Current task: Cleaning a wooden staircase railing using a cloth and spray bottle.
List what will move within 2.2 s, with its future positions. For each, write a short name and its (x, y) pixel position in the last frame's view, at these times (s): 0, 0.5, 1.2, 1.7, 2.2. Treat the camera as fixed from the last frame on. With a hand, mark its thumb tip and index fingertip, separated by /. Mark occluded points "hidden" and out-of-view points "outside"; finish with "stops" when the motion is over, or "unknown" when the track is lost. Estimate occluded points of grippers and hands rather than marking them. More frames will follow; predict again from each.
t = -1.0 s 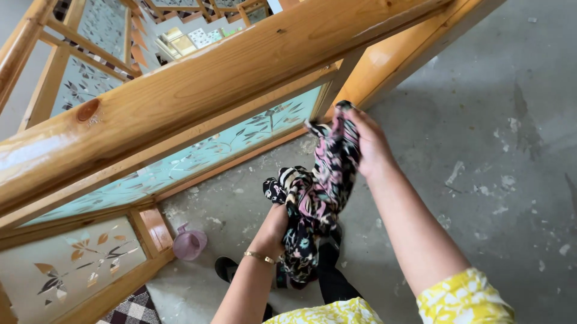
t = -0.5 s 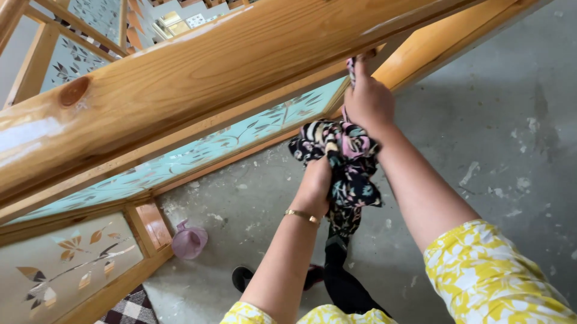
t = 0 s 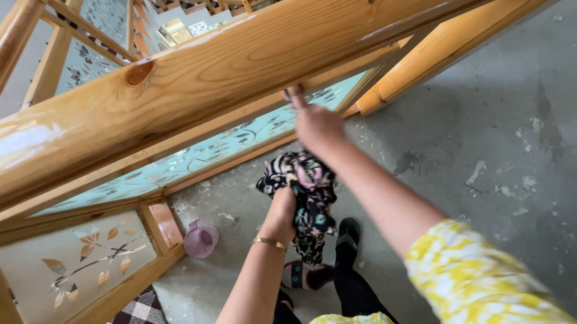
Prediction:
black floral cloth: (307, 193) (310, 186) (208, 237) (164, 261) (120, 279)
left hand: (302, 184)/(319, 183) (297, 179)/(313, 181) (190, 235)/(208, 234) (156, 257)/(174, 248) (104, 269)/(119, 253)
right hand: (302, 106)/(300, 78) (327, 101)/(344, 61) (202, 155)/(199, 116) (123, 190)/(102, 153) (56, 220)/(12, 187)

